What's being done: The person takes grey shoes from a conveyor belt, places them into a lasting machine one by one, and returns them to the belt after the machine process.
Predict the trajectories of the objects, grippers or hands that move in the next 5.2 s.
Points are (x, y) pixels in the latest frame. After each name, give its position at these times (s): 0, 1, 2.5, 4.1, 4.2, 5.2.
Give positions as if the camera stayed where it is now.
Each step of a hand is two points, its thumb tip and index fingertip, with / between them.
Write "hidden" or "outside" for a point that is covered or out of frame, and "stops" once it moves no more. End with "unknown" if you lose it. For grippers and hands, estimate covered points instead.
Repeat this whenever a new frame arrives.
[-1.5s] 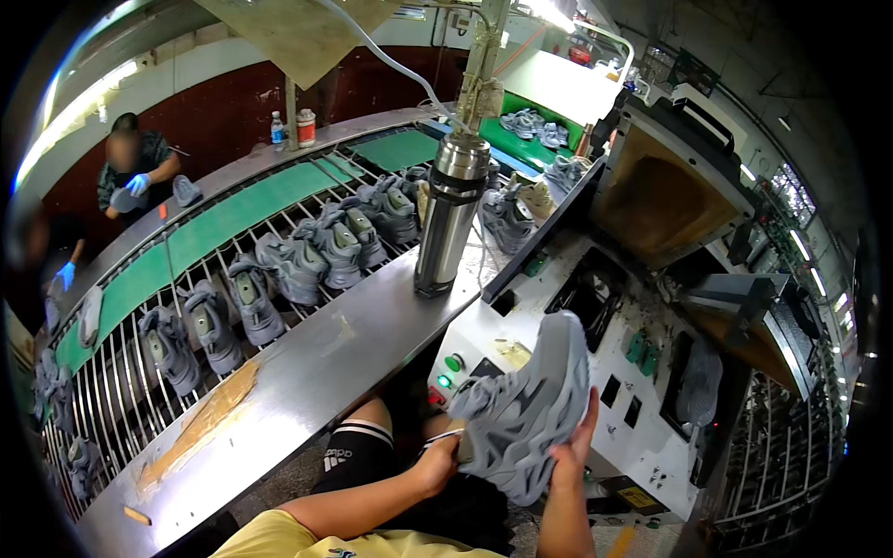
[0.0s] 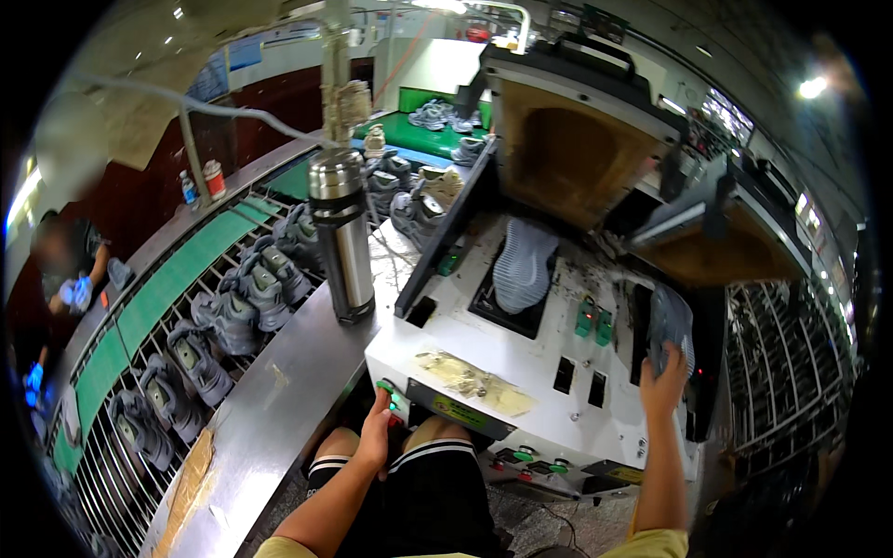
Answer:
grey sneaker: (670, 332) (689, 334) (136, 508) (125, 450) stops
left hand: (390, 411)/(385, 386) (241, 484)/(248, 485) (172, 519)/(152, 522) (178, 548)/outside stops
right hand: (649, 362)/(668, 345) (695, 330)/(728, 328) (385, 361)/(378, 351) (368, 376)/(374, 373) stops

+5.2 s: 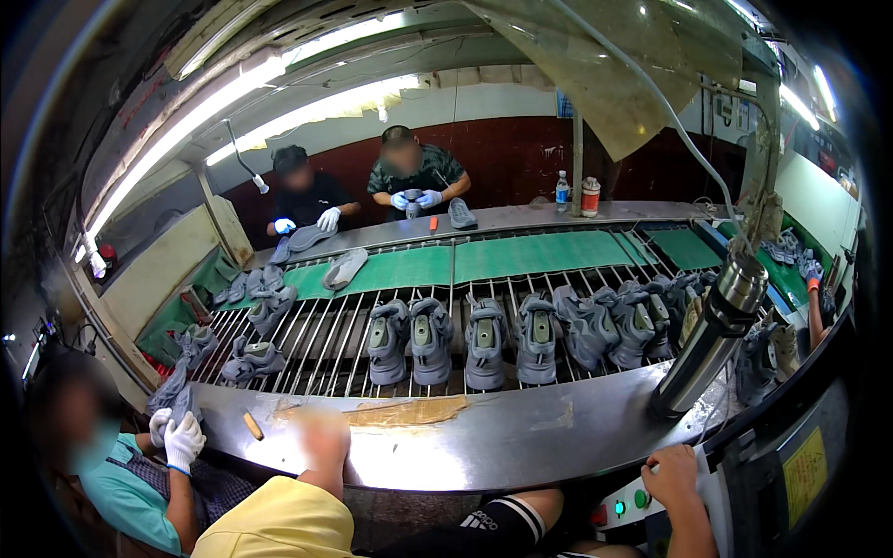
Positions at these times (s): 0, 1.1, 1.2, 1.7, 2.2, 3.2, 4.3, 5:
grey sneaker: hidden hidden hidden hidden (792, 477) (793, 477) (352, 458) (329, 440)
left hand: (335, 426)/(314, 425) (330, 428)/(314, 425) (330, 428)/(314, 426) (328, 429)/(311, 426) (328, 426)/(314, 424) (335, 433)/(319, 429) (323, 476)/(338, 420) (305, 394)/(316, 372)

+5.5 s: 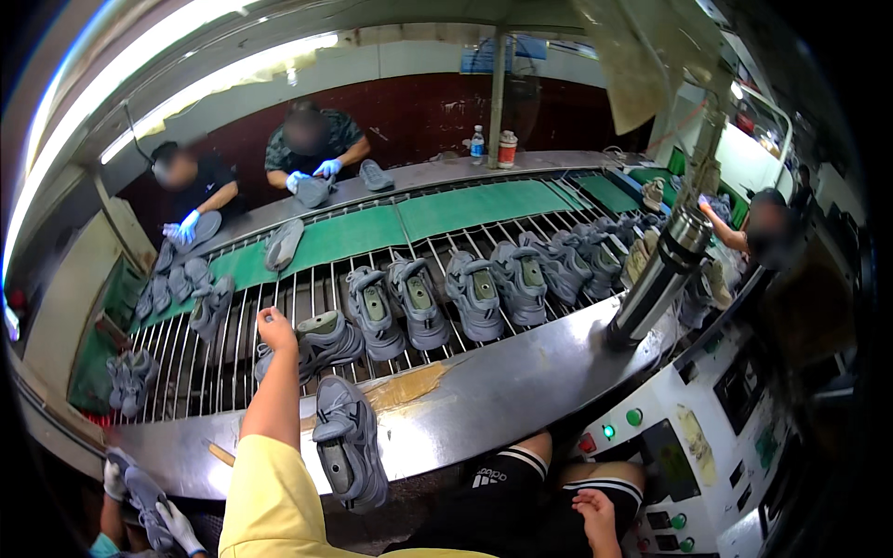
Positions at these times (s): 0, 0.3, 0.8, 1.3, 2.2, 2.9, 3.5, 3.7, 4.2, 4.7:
grey sneaker: (349, 444) (349, 444) (349, 444) (349, 444) (349, 444) (349, 444) (349, 444) (348, 443) (376, 424) (376, 424)
grey sneaker: (310, 346) (294, 329) (548, 508) (698, 482) (754, 384) (756, 380) hidden hidden hidden hidden
left hand: (276, 305)/(274, 309) (305, 271)/(304, 275) (515, 448)/(505, 445) (593, 493)/(598, 483) (453, 447)/(453, 450) (625, 456)/(619, 435) (310, 465)/(306, 456) (323, 435)/(326, 416) (336, 377)/(323, 360) (298, 352)/(296, 358)
right hand: (579, 506)/(579, 494) (571, 492)/(570, 478) (568, 470)/(502, 485) (723, 497)/(709, 467) (757, 364)/(771, 375) outside (538, 501)/(538, 497) (458, 519)/(454, 493) (450, 500)/(457, 462) (506, 511)/(519, 483)

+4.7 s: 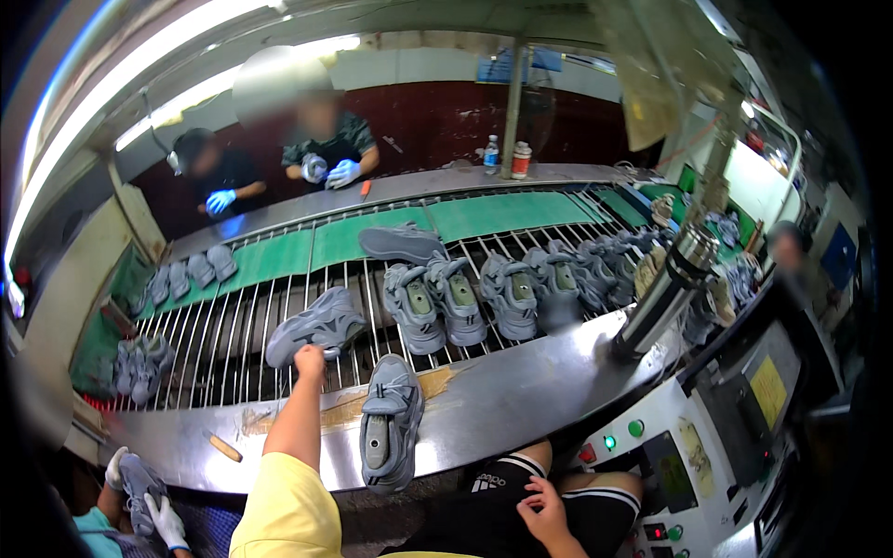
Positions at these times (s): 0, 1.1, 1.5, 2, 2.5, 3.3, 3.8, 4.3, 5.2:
grey sneaker: (315, 328) (623, 557) outside hidden (789, 496) (797, 494) (793, 491) (790, 500) hidden
left hand: (309, 349)/(307, 355) outside/(573, 557) outside (506, 446)/(509, 443) (475, 443)/(475, 442) outside/(617, 556) (627, 554)/(626, 552) outside (352, 488)/(318, 457)
right hand: (514, 506)/(526, 479) (610, 551)/(566, 545) outside unknown

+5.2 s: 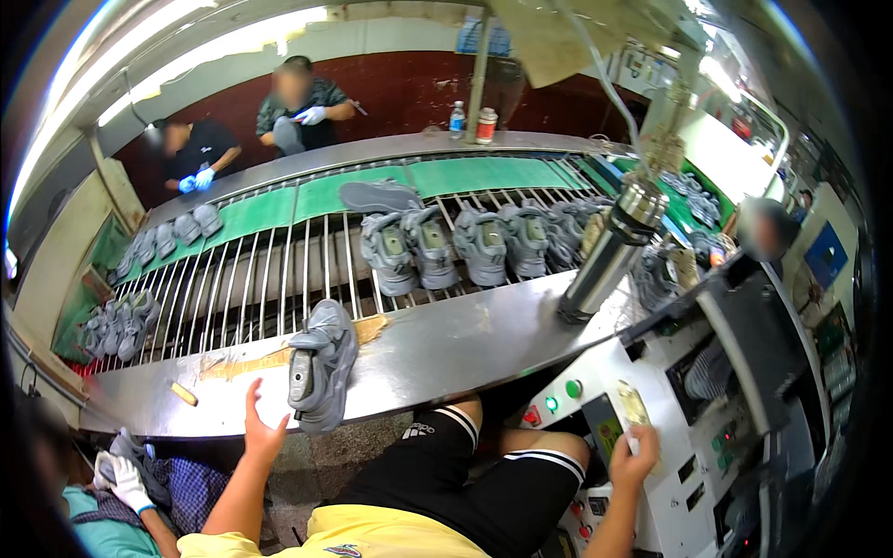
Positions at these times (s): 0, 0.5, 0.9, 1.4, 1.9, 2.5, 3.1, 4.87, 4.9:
grey sneaker: (324, 365) (336, 315) (346, 269) (354, 274) (373, 265) stops
grey sneaker: (709, 370) (719, 378) (725, 399) (708, 387) (299, 361) (295, 302) (353, 262) stops
grey sneaker: (380, 197) (380, 197) (380, 197) (380, 197) (380, 197) (380, 197) (380, 197) (484, 287) (493, 305)
left hand: (292, 415)/(265, 383) (350, 347)/(319, 322) (360, 299)/(327, 278) (353, 309)/(328, 285) (273, 398)/(274, 375) (295, 313)/(267, 301) (341, 235)/(313, 216) (440, 292)/(479, 298) (446, 306)/(489, 314)
right hand: (627, 437)/(634, 433) (721, 353)/(738, 357) (730, 361)/(744, 370) (703, 413)/(743, 406) (361, 429)/(354, 400) (538, 456)/(542, 453) (541, 458)/(546, 462) (553, 420)/(556, 414) (552, 416)/(555, 406)

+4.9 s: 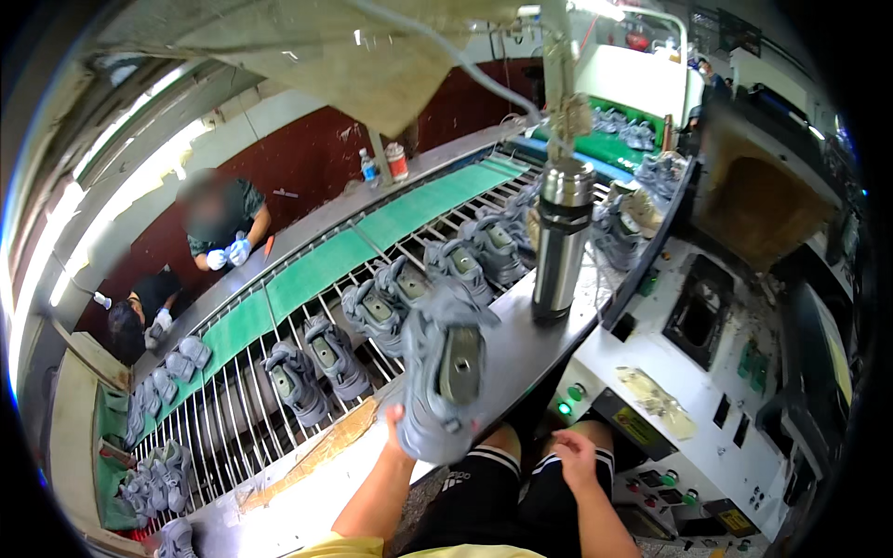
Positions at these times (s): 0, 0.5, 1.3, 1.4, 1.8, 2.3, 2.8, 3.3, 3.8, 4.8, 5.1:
grey sneaker: hidden (804, 393) (804, 393) (804, 393) (804, 393) (801, 397) (801, 390) (809, 432) (490, 466) (270, 409) (271, 389)
grey sneaker: (444, 372) (625, 457) (725, 312) (718, 315) (713, 305) (713, 305) hidden hidden hidden hidden hidden
left hand: (393, 401)/(443, 384) (589, 469)/(618, 467) (575, 454)/(576, 452) (572, 457)/(573, 456) (561, 452)/(561, 439) (555, 431)/(557, 412) (394, 470)/(400, 470) (431, 460)/(437, 457) (458, 534)/(440, 469) (290, 416)/(265, 420) (292, 404)/(267, 409)
right hand: (556, 447)/(556, 435) (666, 464)/(630, 420) (726, 284)/(745, 280) (718, 287)/(739, 282) (714, 348)/(731, 326) (797, 388)/(816, 378) (806, 380)/(824, 375) (777, 439)/(797, 431) (552, 489)/(536, 444) (605, 444)/(606, 443) (600, 444)/(602, 444)

